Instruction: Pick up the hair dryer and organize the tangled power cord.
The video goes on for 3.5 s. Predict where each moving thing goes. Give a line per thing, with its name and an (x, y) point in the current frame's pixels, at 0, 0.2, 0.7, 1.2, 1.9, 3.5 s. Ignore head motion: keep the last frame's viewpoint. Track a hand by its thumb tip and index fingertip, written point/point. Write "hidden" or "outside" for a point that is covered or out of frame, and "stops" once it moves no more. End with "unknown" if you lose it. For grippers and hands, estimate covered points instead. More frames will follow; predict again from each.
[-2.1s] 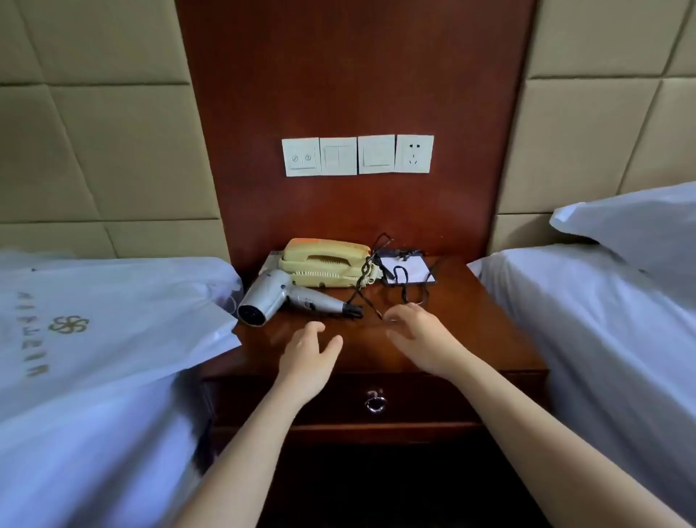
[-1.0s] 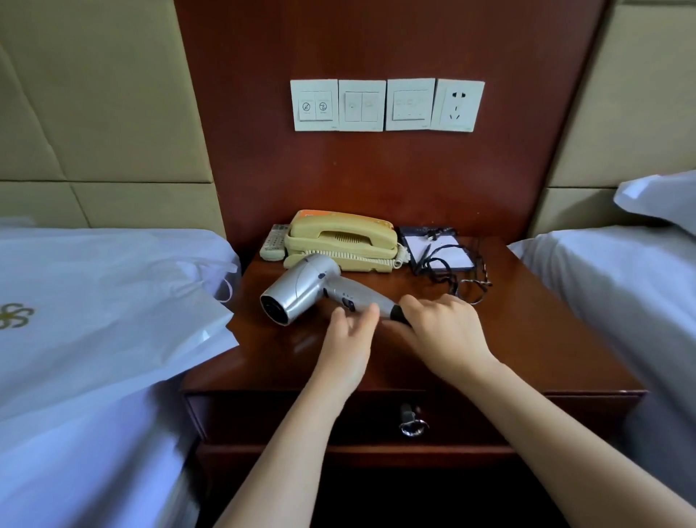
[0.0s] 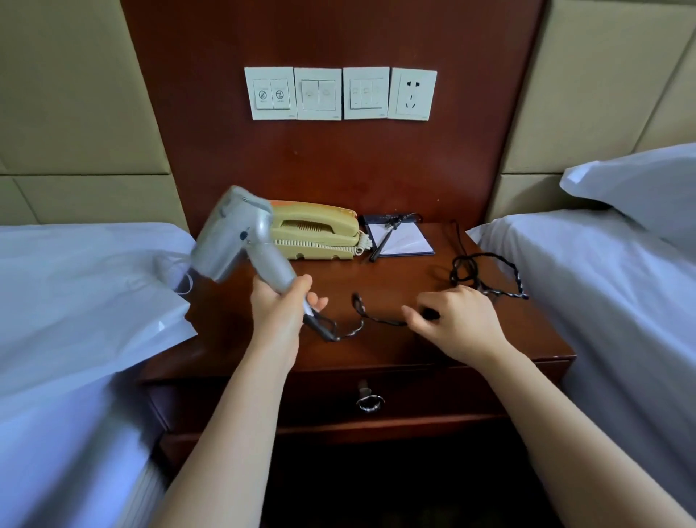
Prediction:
silver hair dryer with black cord: (254, 244) (235, 256) (318, 243) (277, 232) (362, 266) (451, 347)
left hand: (306, 277)/(292, 271) (290, 283)/(276, 278) (361, 297)/(346, 282) (315, 275)/(297, 264) (348, 324)/(339, 296) (425, 400)/(397, 380)
right hand: (405, 307)/(437, 327) (419, 318)/(439, 336) (386, 323)/(359, 329) (382, 325)/(388, 343) (394, 344)/(453, 333) (441, 320)/(466, 299)

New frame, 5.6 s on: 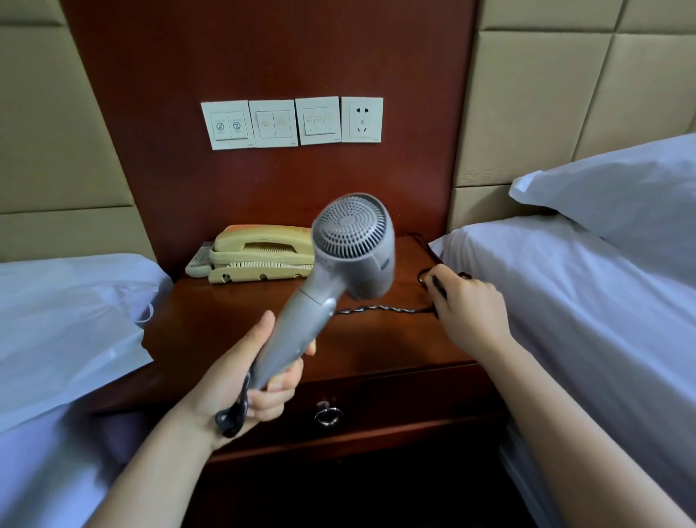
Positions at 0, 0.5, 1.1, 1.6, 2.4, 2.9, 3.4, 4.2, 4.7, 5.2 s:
silver hair dryer with black cord: (328, 279) (279, 267) (322, 282) (354, 289) (304, 288) (260, 282) (315, 289) (276, 279) (285, 285) (221, 290)
left hand: (280, 302)/(332, 349) (279, 307)/(279, 314) (320, 333)/(309, 291) (331, 318)/(330, 339) (264, 310)/(285, 306) (223, 307)/(241, 302) (281, 305)/(298, 312) (263, 315)/(276, 320) (261, 311)/(279, 316) (200, 330)/(214, 322)
right hand: (432, 281)/(438, 288) (366, 333)/(406, 347) (350, 333)/(374, 347) (350, 320)/(363, 340) (403, 276)/(430, 314) (417, 281)/(432, 307) (348, 314)/(344, 300) (320, 318)/(277, 360) (343, 314)/(345, 334) (463, 275)/(473, 307)

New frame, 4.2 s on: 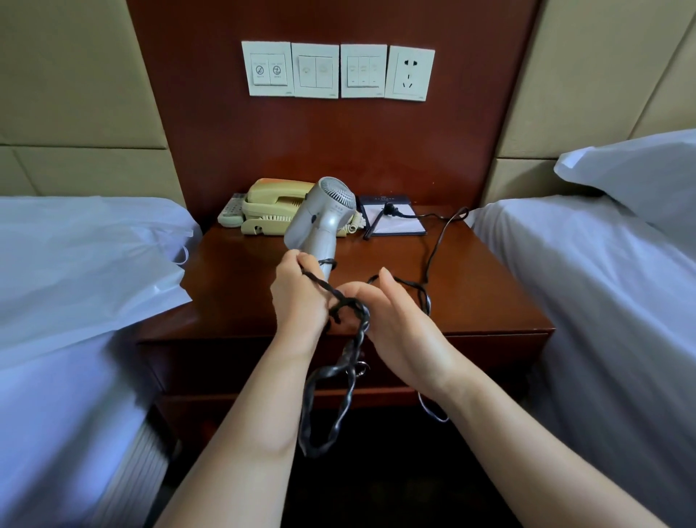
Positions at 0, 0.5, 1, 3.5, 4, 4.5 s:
silver hair dryer with black cord: (323, 230) (329, 238) (266, 237) (393, 328) (347, 231) (303, 215)
left hand: (304, 266)/(317, 272) (300, 263)/(316, 270) (240, 275)/(255, 268) unknown
right hand: (368, 271)/(322, 307) (386, 272)/(390, 290) (511, 244)/(517, 277) (467, 245)/(498, 263) (422, 300)/(443, 312) (385, 289)/(380, 283)

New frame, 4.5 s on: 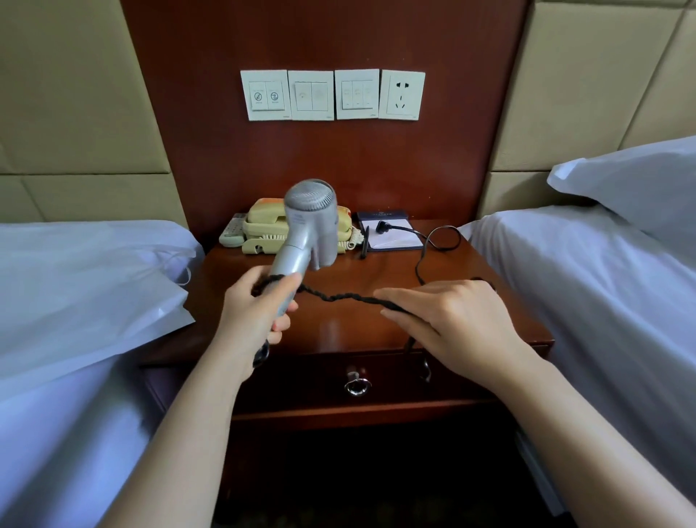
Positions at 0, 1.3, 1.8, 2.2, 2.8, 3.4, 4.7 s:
silver hair dryer with black cord: (301, 237) (362, 271) (332, 266) (372, 283) (409, 340) (341, 245) (304, 226)
left hand: (298, 274)/(292, 274) (341, 295)/(328, 321) (317, 284)/(313, 305) (350, 296)/(323, 310) (365, 319)/(338, 345) (324, 272)/(351, 303) (329, 262)/(325, 272)
right hand: (382, 308)/(378, 301) (372, 311)/(387, 332) (389, 327)/(412, 348) (453, 278)/(458, 280) (454, 295)/(457, 288) (428, 302)/(450, 325) (435, 316)/(433, 297)

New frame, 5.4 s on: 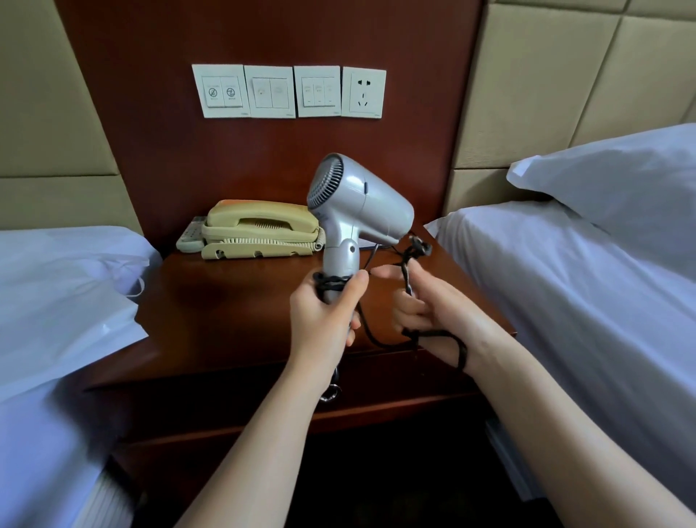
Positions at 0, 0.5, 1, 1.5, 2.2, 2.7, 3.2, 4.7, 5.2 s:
silver hair dryer with black cord: (343, 231) (293, 223) (262, 240) (287, 243) (280, 240) (245, 244) (314, 301) (375, 367) (351, 357)
left hand: (363, 271)/(351, 280) (320, 255)/(314, 269) (290, 264)/(284, 279) (314, 272)/(305, 281) (309, 263)/(304, 279) (267, 266)/(260, 278) (301, 346)/(291, 321) (370, 345)/(329, 378) (321, 332)/(310, 375)
right hand: (400, 258)/(372, 278) (393, 287)/(382, 300) (362, 304)/(352, 321) (384, 299)/(389, 310) (387, 288)/(413, 317) (376, 295)/(418, 319) (400, 250)/(417, 279) (339, 275)/(363, 297) (393, 285)/(432, 307)

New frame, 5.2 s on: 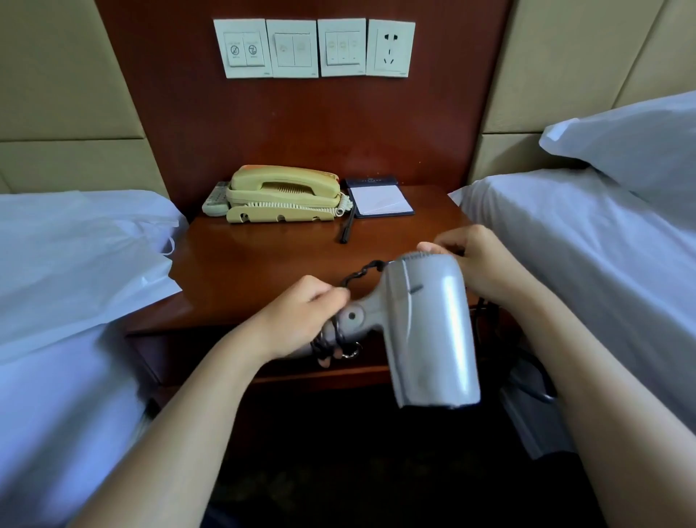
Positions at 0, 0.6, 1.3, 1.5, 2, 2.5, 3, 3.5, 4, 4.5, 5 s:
silver hair dryer with black cord: (375, 312) (281, 222) (360, 289) (373, 320) (333, 290) (288, 274) (321, 318) (329, 266) (298, 235) (354, 272) (376, 306)
left hand: (346, 288)/(336, 326) (275, 224)/(295, 259) (377, 295)/(336, 298) (378, 305)/(330, 314) (317, 272)/(297, 289) (269, 258)/(256, 290) (303, 301)/(278, 328) (299, 255)/(320, 290) (277, 254)/(310, 279) (327, 253)/(325, 267) (393, 327)/(352, 297)
right hand: (418, 246)/(457, 267) (360, 324)/(344, 318) (362, 264)/(386, 278) (346, 298)/(377, 303) (375, 323)/(394, 340) (359, 336)/(379, 356) (413, 223)/(431, 263) (400, 288)/(428, 301) (333, 325)/(393, 338) (352, 302)/(367, 317) (370, 287)/(388, 321)

